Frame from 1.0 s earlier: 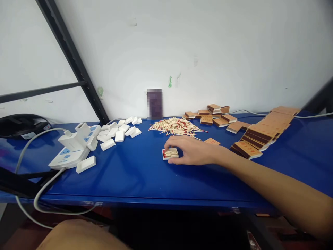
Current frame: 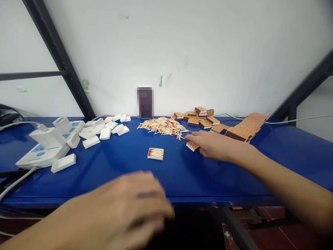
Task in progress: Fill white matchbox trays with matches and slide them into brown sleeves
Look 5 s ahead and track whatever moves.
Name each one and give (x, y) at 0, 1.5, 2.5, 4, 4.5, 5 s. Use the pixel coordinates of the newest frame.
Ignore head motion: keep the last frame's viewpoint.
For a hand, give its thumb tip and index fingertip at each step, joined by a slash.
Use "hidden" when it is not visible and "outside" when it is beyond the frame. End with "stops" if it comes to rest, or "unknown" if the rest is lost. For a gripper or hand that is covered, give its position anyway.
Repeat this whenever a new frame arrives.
brown matchbox sleeve: (193, 145) (168, 153) (164, 156) (226, 145) stops
white matchbox tray: (123, 131) (123, 131) (123, 131) hidden (128, 135) (134, 142)
brown matchbox sleeve: (194, 121) (194, 121) (194, 121) (194, 121) (192, 121) (187, 139)
left hand: (156, 197)/(167, 189) (152, 160)/(155, 146) (151, 152)/(153, 141) (133, 138)/(134, 131) (131, 136)/(132, 133) (136, 143)/(137, 145)
right hand: (200, 146)/(186, 141) (169, 161)/(163, 150) (161, 162)/(158, 156) (223, 150)/(232, 153) (194, 122)/(197, 123) unknown

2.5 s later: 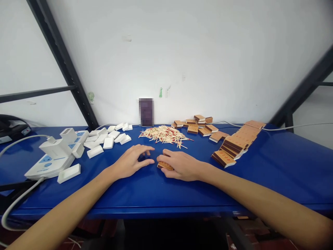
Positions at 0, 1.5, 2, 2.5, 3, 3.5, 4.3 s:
brown matchbox sleeve: (165, 166) (224, 154) stops
white matchbox tray: (125, 140) hidden (130, 145) (136, 152) (155, 166) stops
brown matchbox sleeve: (193, 128) (193, 128) (192, 131) (187, 148) (181, 168) (183, 172) (183, 172)
left hand: (153, 161)/(155, 151) (135, 147)/(136, 141) (134, 146)/(134, 142) (139, 153)/(139, 155) (159, 172)/(160, 170) (155, 144)/(149, 150) (156, 149)/(155, 147)
right hand: (163, 171)/(160, 166) (223, 159)/(231, 162) (194, 132)/(197, 133) unknown

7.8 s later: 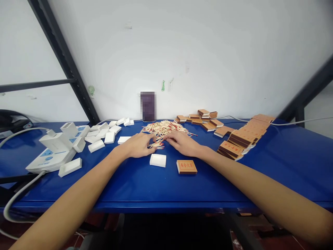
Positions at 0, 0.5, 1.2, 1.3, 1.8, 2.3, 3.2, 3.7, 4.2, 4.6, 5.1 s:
left hand: (157, 148)/(155, 144) (157, 147)/(158, 142) (155, 148)/(159, 149) (154, 148)/(160, 148) (153, 145)/(155, 146) (146, 144)/(149, 145) (173, 189)/(182, 184) unknown
right hand: (167, 140)/(163, 142) (168, 141)/(164, 143) (166, 147)/(161, 150) (166, 146)/(161, 148) (164, 146)/(155, 152) (162, 147)/(157, 150) (162, 149)/(156, 147) (161, 148)/(157, 148) (174, 143)/(163, 143) (171, 143)/(165, 144) (168, 149)/(166, 150)

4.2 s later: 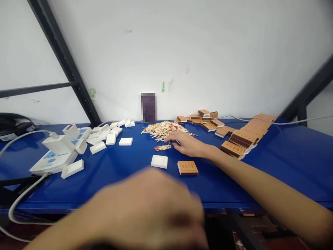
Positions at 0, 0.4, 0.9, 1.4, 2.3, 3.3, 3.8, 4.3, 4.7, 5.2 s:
left hand: (191, 202)/(193, 219) (154, 130)/(153, 135) (163, 148)/(160, 146) (162, 148)/(160, 148) (161, 147)/(161, 147) (162, 148)/(161, 146) (162, 144)/(162, 145) stops
right hand: (175, 144)/(165, 144) (172, 143)/(166, 145) (170, 150)/(167, 151) (168, 150)/(168, 150) (168, 150)/(167, 150) (169, 150)/(168, 151) (167, 151)/(165, 151) (167, 148)/(164, 150) (167, 148)/(164, 151) (168, 151)/(167, 154)

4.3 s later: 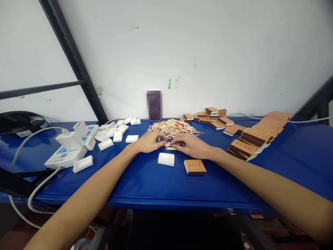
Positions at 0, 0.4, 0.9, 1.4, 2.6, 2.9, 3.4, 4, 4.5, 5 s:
left hand: (166, 143)/(167, 143) (165, 143)/(167, 143) (166, 141)/(166, 143) (164, 141)/(167, 143) (166, 143)/(168, 142) (164, 141)/(167, 142) (165, 143)/(167, 142) (165, 145)/(166, 144) (170, 148)/(166, 148) (169, 149)/(163, 148)

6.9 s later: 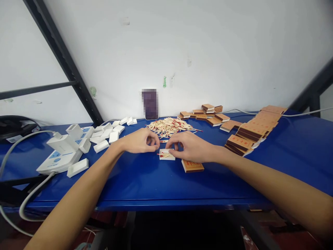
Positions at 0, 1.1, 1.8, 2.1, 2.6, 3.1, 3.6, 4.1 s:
left hand: (158, 150)/(158, 151) (165, 160)/(164, 156) (159, 135)/(161, 137) (158, 139)/(163, 136) (156, 144)/(161, 144) (159, 143)/(159, 143) (155, 140)/(161, 141) (162, 145)/(166, 146)
right hand: (170, 153)/(167, 153) (171, 160)/(167, 157) (174, 142)/(170, 141) (173, 141)/(171, 143) (173, 143)/(173, 145) (174, 144)/(173, 146) (172, 144)/(172, 146) (181, 135)/(178, 136)

